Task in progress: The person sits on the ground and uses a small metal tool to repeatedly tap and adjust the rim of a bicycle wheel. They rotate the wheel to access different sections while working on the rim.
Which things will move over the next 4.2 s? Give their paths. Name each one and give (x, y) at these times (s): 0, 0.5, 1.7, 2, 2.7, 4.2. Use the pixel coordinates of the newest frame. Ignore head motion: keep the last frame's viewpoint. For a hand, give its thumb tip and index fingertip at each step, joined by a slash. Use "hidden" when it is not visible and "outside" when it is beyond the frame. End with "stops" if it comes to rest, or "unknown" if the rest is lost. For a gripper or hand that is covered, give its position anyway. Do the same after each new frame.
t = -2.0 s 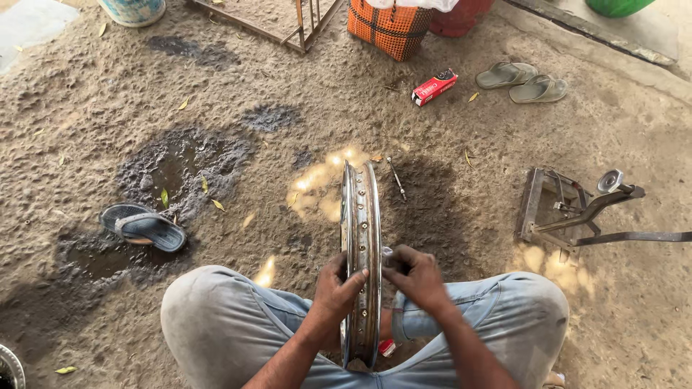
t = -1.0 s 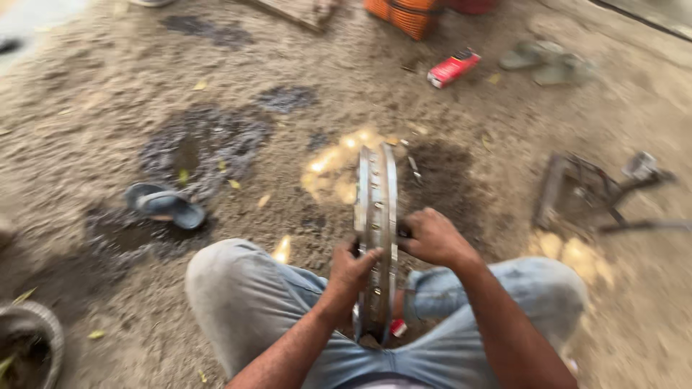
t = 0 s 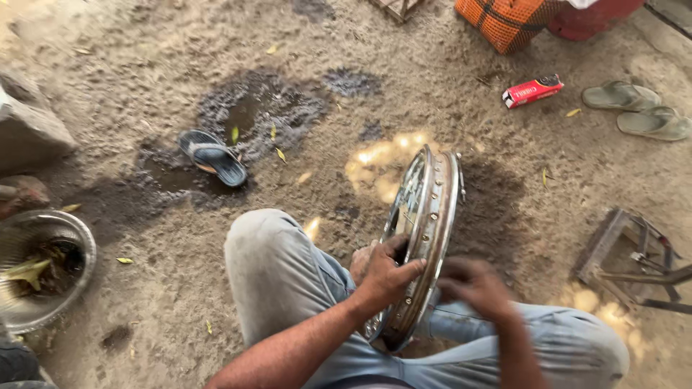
small metal spoke wrench: hidden hidden (447, 258) (444, 266) (437, 281) (430, 279)
left hand: (421, 262)/(423, 248) (422, 263)/(423, 248) (419, 266)/(415, 256) (421, 263)/(416, 254) (415, 266)/(408, 277) (396, 265)/(409, 253)
right hand: (434, 280)/(434, 275) (434, 287)/(426, 269) (444, 268)/(449, 264) (431, 284)/(428, 267) (436, 289)/(431, 291) (434, 282)/(431, 280)

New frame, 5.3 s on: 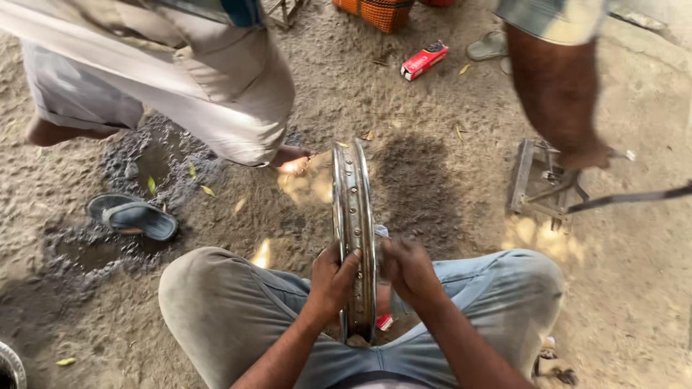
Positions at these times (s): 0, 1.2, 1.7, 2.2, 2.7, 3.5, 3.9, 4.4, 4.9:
left hand: (355, 251)/(354, 247) (358, 248)/(355, 247) (361, 251)/(357, 255) (360, 256)/(358, 254) (357, 254)/(356, 253) (358, 274)/(342, 254) (361, 277)/(355, 252) (359, 273)/(357, 252) (373, 263)/(374, 247)
right hand: (382, 239)/(387, 251) (379, 234)/(381, 241) (382, 266)/(381, 271) (387, 273)/(380, 276) (371, 226)/(368, 224) (388, 271)/(386, 275) (388, 278)/(391, 280) (378, 229)/(377, 237) (391, 228)/(393, 237)

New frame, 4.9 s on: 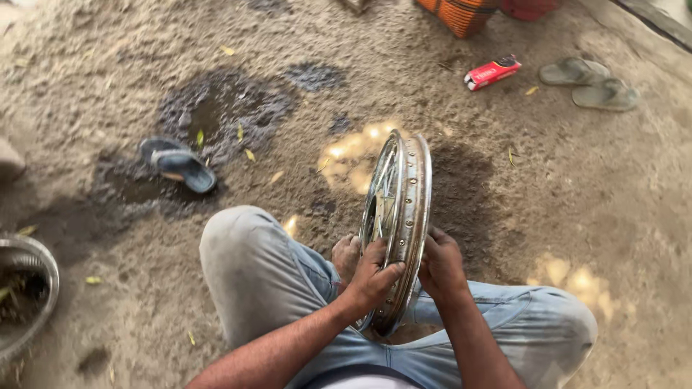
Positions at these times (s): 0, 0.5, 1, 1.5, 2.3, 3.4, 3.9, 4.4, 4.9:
left hand: (400, 265)/(403, 248) (402, 265)/(399, 242) (403, 267)/(402, 250) (409, 269)/(403, 252) (404, 258)/(401, 239) (406, 260)/(401, 238) (395, 268)/(391, 246) (393, 266)/(388, 262) (393, 256)/(389, 244)
right hand: (424, 234)/(425, 244) (429, 244)/(433, 252) (428, 270)/(434, 285) (430, 293)/(435, 308) (427, 231)/(428, 240) (415, 280)/(410, 283) (419, 267)/(419, 259) (434, 247)/(438, 240) (385, 246)/(373, 251)

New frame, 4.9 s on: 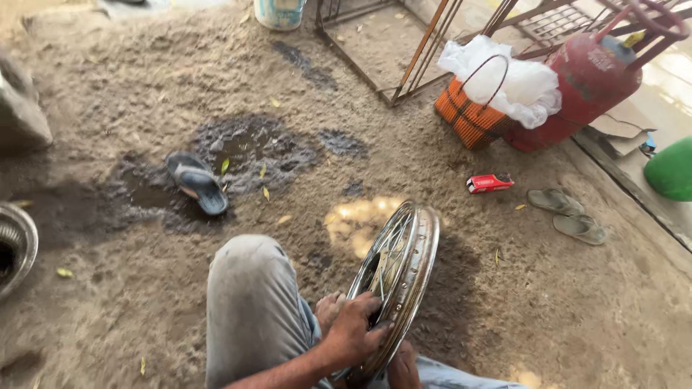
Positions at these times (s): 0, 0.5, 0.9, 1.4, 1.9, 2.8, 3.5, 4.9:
left hand: (391, 325)/(388, 313) (398, 327)/(392, 314) (399, 328)/(393, 316) (400, 328)/(394, 319) (388, 349)/(388, 328) (384, 347)/(383, 333) (384, 350)/(385, 335) (379, 352)/(380, 336)
right hand: (382, 314)/(369, 317) (402, 331)/(403, 321) (423, 317)/(425, 305) (390, 343)/(387, 334) (412, 344)/(415, 337) (395, 360)/(394, 348) (413, 355)/(415, 350) (384, 359)/(379, 346)

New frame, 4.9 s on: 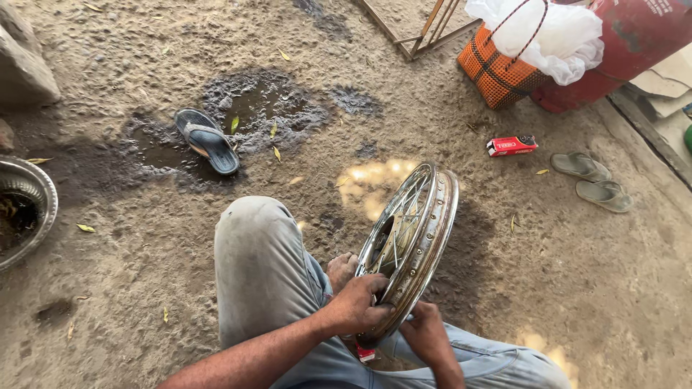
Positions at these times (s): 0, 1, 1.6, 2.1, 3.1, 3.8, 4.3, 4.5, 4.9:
chrome spoked wheel rim: (407, 255) (399, 258) (407, 257) (407, 256) (409, 256) (405, 258) (403, 263) (403, 268) (397, 269)
small metal spoke wrench: hidden hidden hidden hidden (413, 320) (404, 302) (411, 302) (406, 308) hidden
left hand: (390, 309)/(390, 295) (404, 293)/(402, 291) (404, 301)/(393, 287) (403, 298)/(397, 299) (399, 278)/(412, 265) (395, 276)/(408, 266) (402, 267)/(399, 270) (400, 276)/(394, 276) (403, 279)/(382, 283)
right hand: (394, 315)/(389, 303) (411, 301)/(408, 308) (415, 300)/(410, 302) (420, 314)/(415, 307) (417, 314)/(410, 322) (394, 302)/(391, 306) (411, 304)/(409, 298) (406, 308)/(401, 309) (401, 296)/(397, 298)

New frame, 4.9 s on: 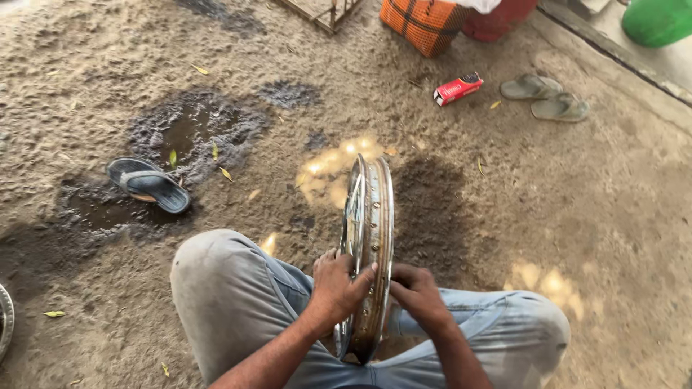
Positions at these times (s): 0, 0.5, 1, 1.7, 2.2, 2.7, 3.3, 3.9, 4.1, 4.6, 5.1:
left hand: (373, 265)/(358, 273) (377, 264)/(375, 260) (378, 265)/(369, 265) (379, 262)/(377, 254) (379, 261)/(371, 258) (378, 263)/(375, 267) (377, 284)/(368, 267) (377, 276)/(378, 258) (374, 279)/(374, 262) (376, 277)/(378, 274) (375, 271)/(370, 260)
right hand: (381, 278)/(378, 281) (398, 229)/(390, 229) (400, 247)/(394, 254) (395, 227)/(384, 223) (399, 260)/(393, 266) (403, 288)/(399, 298) (400, 287)/(399, 290) (399, 227)/(393, 238) (402, 249)/(399, 256) (397, 302)/(395, 315) (396, 277)/(396, 292)

